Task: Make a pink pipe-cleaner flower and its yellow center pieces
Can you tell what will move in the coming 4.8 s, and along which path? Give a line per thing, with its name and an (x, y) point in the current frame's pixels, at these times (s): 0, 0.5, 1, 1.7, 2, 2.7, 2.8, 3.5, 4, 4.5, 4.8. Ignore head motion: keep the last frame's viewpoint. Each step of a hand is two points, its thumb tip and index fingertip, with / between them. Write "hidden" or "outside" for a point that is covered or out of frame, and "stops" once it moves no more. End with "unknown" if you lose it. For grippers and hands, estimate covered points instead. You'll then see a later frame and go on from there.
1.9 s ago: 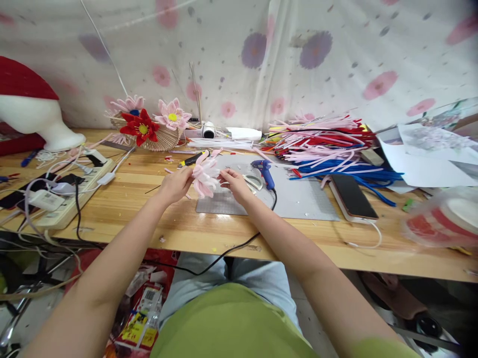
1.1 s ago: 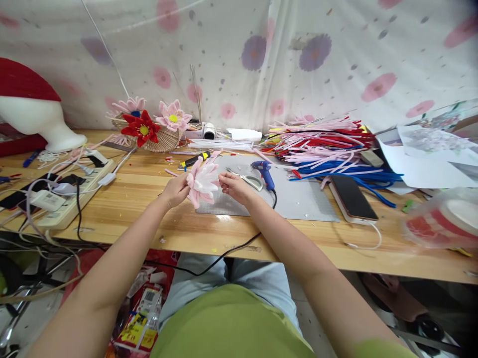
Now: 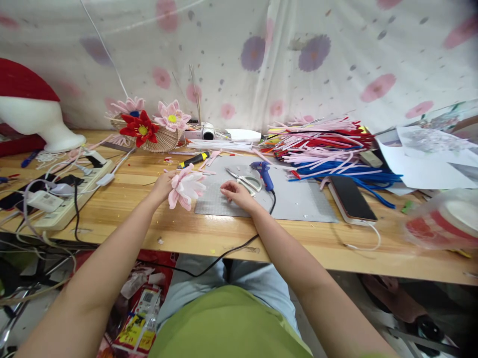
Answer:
pink pipe-cleaner flower with wire stem: (193, 186) (187, 184) (196, 177) (190, 173) (196, 168) (185, 171) (186, 173) (184, 169) (182, 171) (184, 170) (189, 168)
right hand: (221, 192)/(222, 190) (226, 193)/(220, 192) (226, 192)/(221, 188) (226, 192)/(221, 189) (226, 192)/(221, 189) (219, 193)/(219, 195) (219, 193)/(218, 195) (220, 193)/(219, 197) (217, 195)/(216, 197) (214, 200)/(213, 204) (221, 191)/(219, 193)

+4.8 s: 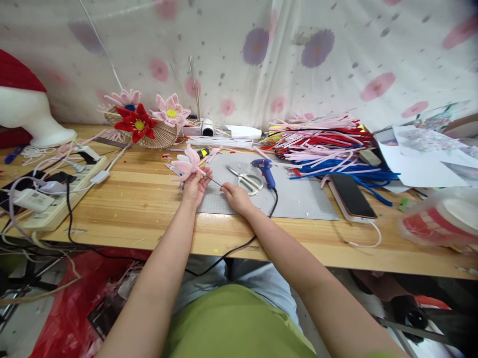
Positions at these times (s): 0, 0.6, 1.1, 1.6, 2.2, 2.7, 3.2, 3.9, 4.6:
pink pipe-cleaner flower with wire stem: (189, 165) (182, 168) (186, 166) (185, 164) (188, 165) (185, 165) (184, 165) (183, 165) (179, 164)
left hand: (200, 169)/(204, 168) (198, 170)/(197, 171) (201, 169)/(202, 171) (202, 170)/(202, 170) (201, 170)/(203, 168) (197, 169)/(199, 168) (196, 168)/(197, 170) (191, 168)/(194, 166) (187, 168)/(190, 166)

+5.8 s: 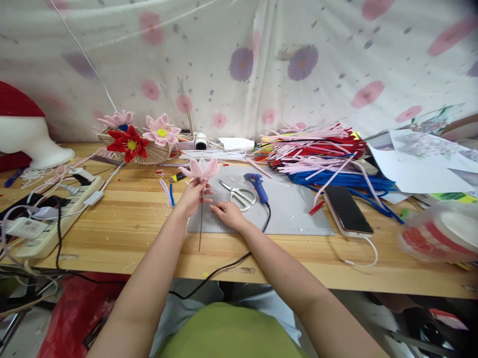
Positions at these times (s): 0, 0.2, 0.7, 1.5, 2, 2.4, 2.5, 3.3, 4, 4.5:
pink pipe-cleaner flower with wire stem: (200, 171) (200, 172) (204, 175) (208, 182) (206, 174) (200, 176) (198, 174) (185, 158) (191, 184) (187, 185)
left hand: (209, 179)/(208, 181) (208, 180)/(208, 183) (206, 183)/(207, 188) (205, 189)/(205, 193) (204, 182)/(202, 188) (197, 185)/(197, 192) (197, 184)/(195, 192) (191, 168)/(191, 170) (185, 181)/(183, 186) (182, 185)/(183, 185)

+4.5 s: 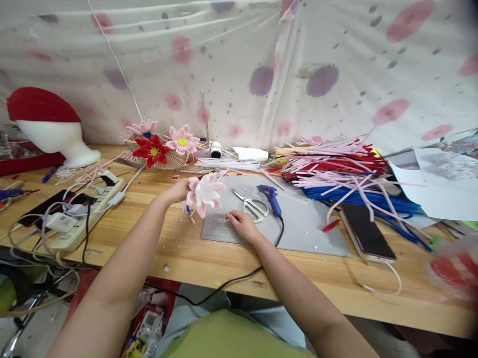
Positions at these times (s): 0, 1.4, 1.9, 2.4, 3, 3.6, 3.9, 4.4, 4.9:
pink pipe-cleaner flower with wire stem: (204, 193) (207, 188) (217, 186) (224, 183) (222, 178) stops
left hand: (200, 193)/(200, 193) (205, 187)/(204, 188) (216, 175)/(220, 174) (215, 186)/(209, 184) (226, 205)/(231, 200) (223, 201)/(230, 200) (221, 200)/(228, 200) (221, 200)/(227, 200) (224, 202)/(232, 187)
right hand: (227, 215)/(226, 221) (251, 213)/(249, 217) (277, 213)/(288, 220) (268, 200)/(270, 198) (278, 207)/(279, 198) (295, 157)/(294, 152) (303, 167)/(301, 168) (303, 165)/(303, 165) (295, 167)/(289, 164)

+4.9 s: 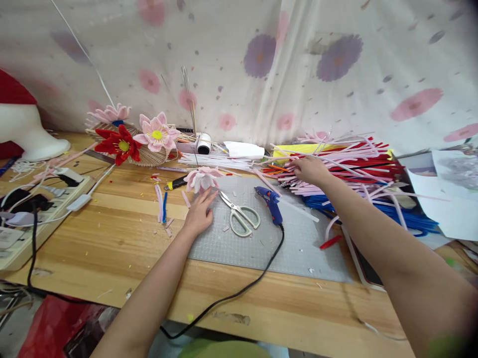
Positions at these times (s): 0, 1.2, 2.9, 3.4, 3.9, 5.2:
pink pipe-cleaner flower with wire stem: (203, 179) (171, 186) stops
bunch of pink and red pipe cleaners: (342, 160) (345, 159) (357, 146) (338, 162) stops
left hand: (209, 210)/(218, 192) (204, 207)/(213, 202) (204, 206)/(212, 204) (204, 206)/(212, 204) (204, 206)/(211, 204) (200, 203)/(203, 203)
right hand: (294, 169)/(288, 165) (315, 168)/(313, 168) (328, 147)/(329, 139) (294, 180)/(297, 180) (294, 174)/(295, 172) (204, 214)/(204, 214)

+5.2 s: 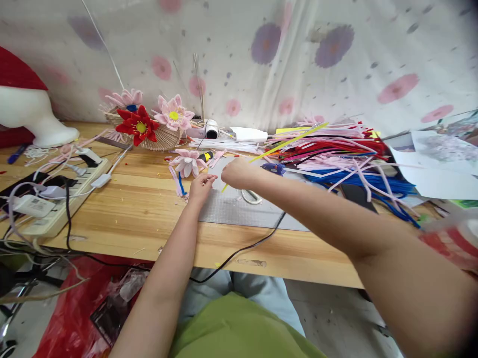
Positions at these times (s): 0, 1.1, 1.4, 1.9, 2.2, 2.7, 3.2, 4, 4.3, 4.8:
yellow pipe cleaner: (273, 150) (298, 224) (299, 224) (290, 215) (270, 189) (274, 188) (273, 174) (259, 176) (269, 167) (244, 184)
white-handled scissors: (250, 197) (254, 178) (255, 181) (250, 182) (246, 179) stops
left hand: (215, 177)/(217, 178) (255, 186)/(255, 174) (233, 186)/(234, 177) (204, 185)/(209, 180) (221, 182)/(220, 177) (229, 194)/(229, 193) (228, 187)/(228, 188) (212, 171)/(209, 175) (225, 181)/(221, 183) (209, 167)/(206, 172)
right hand: (221, 182)/(220, 184) (254, 184)/(258, 182) (255, 185)/(260, 182) (249, 183)/(255, 177) (236, 186)/(237, 189) (238, 189)/(237, 189) (235, 184)/(235, 186) (227, 168)/(228, 169) (225, 165)/(226, 166) (218, 187)/(217, 189)

